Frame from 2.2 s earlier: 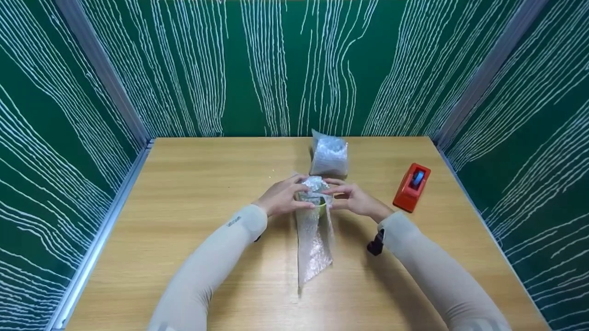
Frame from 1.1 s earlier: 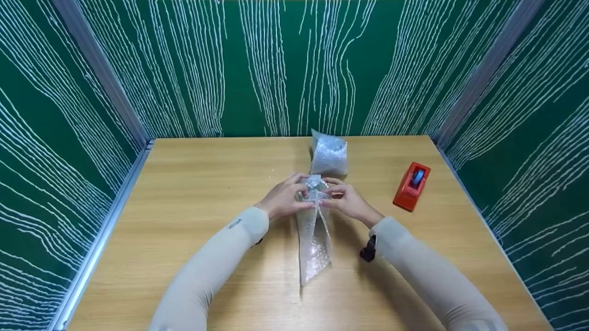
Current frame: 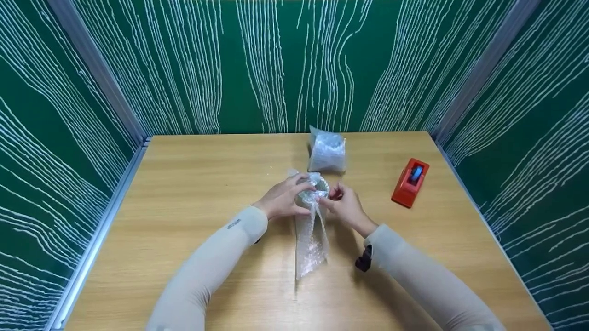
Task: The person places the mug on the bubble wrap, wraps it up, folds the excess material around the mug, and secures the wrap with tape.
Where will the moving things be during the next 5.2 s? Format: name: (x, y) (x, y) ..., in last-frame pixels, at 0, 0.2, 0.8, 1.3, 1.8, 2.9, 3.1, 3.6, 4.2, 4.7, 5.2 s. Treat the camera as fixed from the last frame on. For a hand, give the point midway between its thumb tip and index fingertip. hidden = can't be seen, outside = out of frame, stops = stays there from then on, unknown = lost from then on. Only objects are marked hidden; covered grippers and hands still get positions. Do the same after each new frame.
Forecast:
bubble wrap sheet around a green mug: (311, 214) (312, 214) (314, 215) (315, 216) (315, 215) (313, 213) (313, 212) (313, 212) (313, 199) stops
right hand: (336, 196) (335, 199) (333, 214) (338, 226) (336, 230) (332, 226) (334, 236) (334, 232) (335, 212) (335, 204) (333, 203)

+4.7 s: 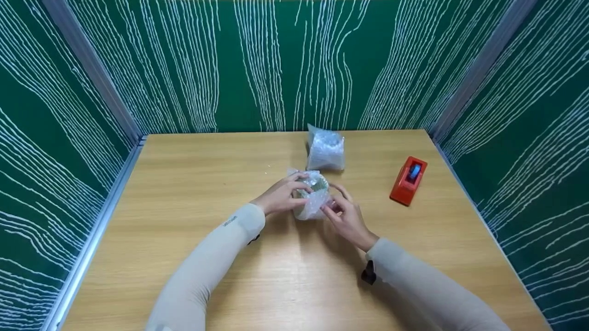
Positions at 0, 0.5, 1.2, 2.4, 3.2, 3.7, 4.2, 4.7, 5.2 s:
right hand: (334, 203) (332, 202) (334, 199) (335, 196) (341, 185) (378, 179) (408, 176) (423, 177) (427, 180)

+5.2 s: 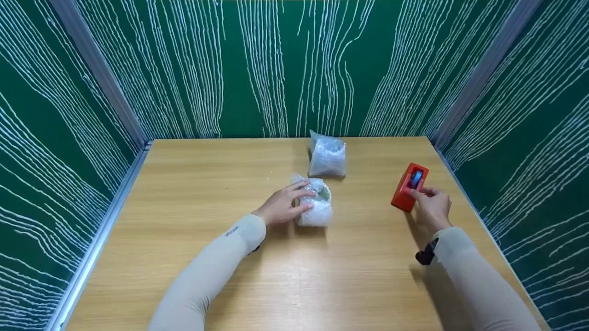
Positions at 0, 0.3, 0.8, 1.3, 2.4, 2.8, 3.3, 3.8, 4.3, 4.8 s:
strip of clear tape: hidden hidden hidden hidden (412, 186) (418, 180) (420, 172) (422, 167) (424, 165) (418, 174)
right hand: (427, 187) (426, 189) (423, 189) (425, 190) (425, 186) (433, 177) (437, 168) (437, 160) (440, 157) (434, 172)

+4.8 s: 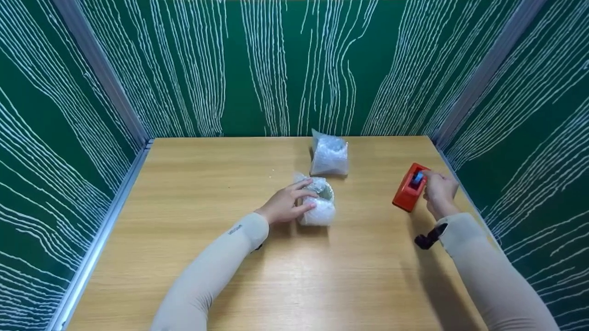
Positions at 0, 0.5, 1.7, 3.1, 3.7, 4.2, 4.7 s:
strip of clear tape: (421, 173) (413, 186) (411, 195) (369, 193) (354, 184) (341, 181) (326, 181)
right hand: (436, 171) (427, 189) (420, 198) (380, 186) (366, 179) (354, 176) (341, 177)

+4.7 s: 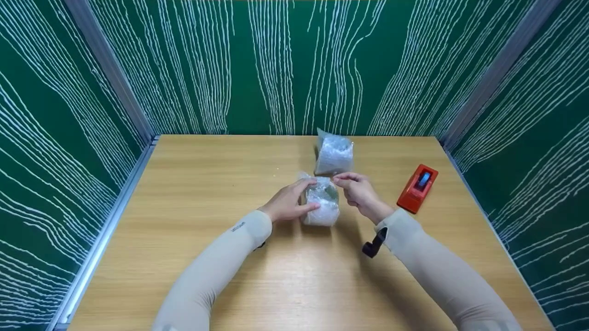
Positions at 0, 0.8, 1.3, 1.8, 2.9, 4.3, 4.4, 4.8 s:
right hand: (345, 178) (333, 176) (338, 187) (340, 189) (340, 189) (341, 182) stops

